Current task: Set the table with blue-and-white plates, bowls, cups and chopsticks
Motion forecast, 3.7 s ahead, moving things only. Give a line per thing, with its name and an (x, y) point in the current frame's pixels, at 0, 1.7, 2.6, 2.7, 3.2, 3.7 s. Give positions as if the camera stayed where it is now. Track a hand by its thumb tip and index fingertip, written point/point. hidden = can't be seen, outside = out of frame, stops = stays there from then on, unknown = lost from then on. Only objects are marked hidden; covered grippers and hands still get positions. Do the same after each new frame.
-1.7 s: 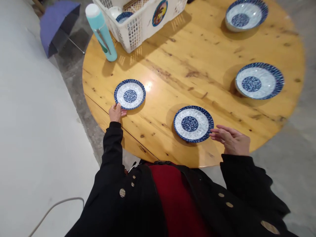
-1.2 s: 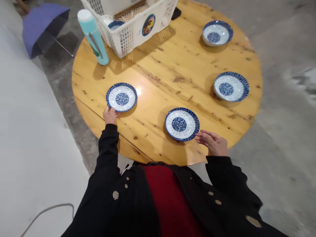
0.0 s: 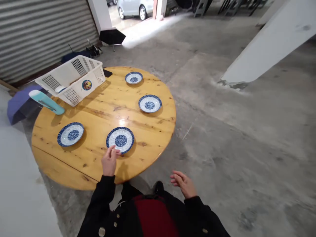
left hand: (116, 149)/(116, 147) (203, 70)/(202, 74) (170, 55)/(170, 57) (165, 55)/(165, 57) (141, 48)/(141, 50) (126, 49)/(126, 53)

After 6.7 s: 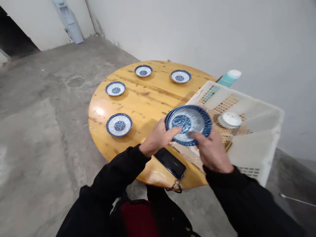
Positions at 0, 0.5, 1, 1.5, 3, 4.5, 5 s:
blue-and-white bowl: (189, 124) (98, 197) (92, 182) (96, 149) (68, 121) (134, 83) (147, 84)
left hand: (182, 129)/(181, 129) (94, 200)/(101, 188) (89, 185)/(96, 178) (92, 150)/(97, 148) unknown
right hand: (181, 138)/(179, 131) (108, 199)/(109, 184) (101, 186)/(102, 175) (102, 154)/(104, 145) (71, 127)/(80, 125) (134, 91)/(139, 93) (147, 93)/(151, 94)

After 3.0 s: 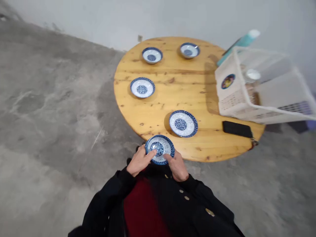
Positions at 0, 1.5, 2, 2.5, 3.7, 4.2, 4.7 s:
blue-and-white bowl: (160, 149) (179, 76) (182, 72) (181, 71) (190, 62) (197, 106) (187, 118)
right hand: (163, 154)/(161, 146) (179, 78)/(181, 78) (182, 76)/(183, 75) unknown

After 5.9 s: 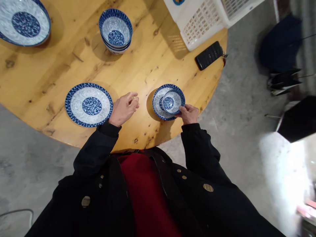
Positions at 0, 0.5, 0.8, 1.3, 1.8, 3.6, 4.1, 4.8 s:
blue-and-white bowl: (116, 29) (116, 29) (116, 29) (111, 30) (110, 7) (89, 113) stops
left hand: (137, 99)/(139, 96) (132, 92)/(134, 90) (103, 63)/(106, 64) (101, 34)/(99, 29) (89, 19)/(94, 9) (70, 115)/(79, 115) (66, 114)/(74, 113) (104, 158)/(109, 150)
right hand: (179, 108)/(179, 109) (182, 104)/(181, 107) (186, 81)/(183, 82) (124, 37)/(127, 40) (127, 25)/(131, 26) (102, 113)/(109, 110) (102, 111)/(110, 109) (137, 162)/(137, 157)

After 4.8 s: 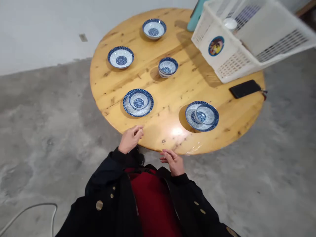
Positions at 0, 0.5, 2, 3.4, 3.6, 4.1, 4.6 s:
blue-and-white bowl: (168, 67) (168, 67) (168, 67) (168, 67) (167, 66) (166, 64) (163, 50)
left hand: (142, 131)/(144, 130) (145, 150)/(147, 146) (117, 98)/(124, 97) (118, 77)/(123, 80) (125, 71)/(130, 74) (153, 62)/(158, 60) (148, 55)/(155, 47)
right hand: (164, 151)/(163, 151) (166, 158)/(165, 156) (140, 107)/(144, 110) (165, 70)/(165, 73) unknown

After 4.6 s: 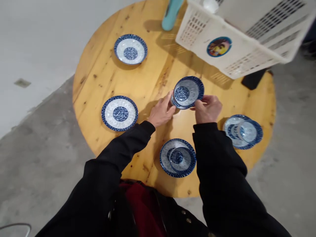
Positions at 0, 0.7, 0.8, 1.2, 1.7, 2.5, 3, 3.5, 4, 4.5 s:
blue-and-white bowl: (188, 92) (126, 116) (125, 116) (123, 115) (125, 115) (125, 115) (121, 114) stops
left hand: (172, 108)/(172, 91) (118, 132)/(113, 118) (117, 131)/(112, 118) (113, 130)/(110, 117) (101, 132)/(103, 123) (97, 134)/(101, 128) (87, 140)/(93, 135) (95, 164)/(103, 156) (87, 156)/(97, 150) (55, 120)/(68, 119)
right hand: (192, 102)/(195, 99) (133, 121)/(137, 118) (132, 121)/(135, 118) (130, 120)/(134, 117) (128, 122)/(133, 123) (126, 123)/(132, 125) (125, 128)/(132, 126) (117, 175)/(123, 170) (90, 160)/(98, 156) (68, 121)/(77, 121)

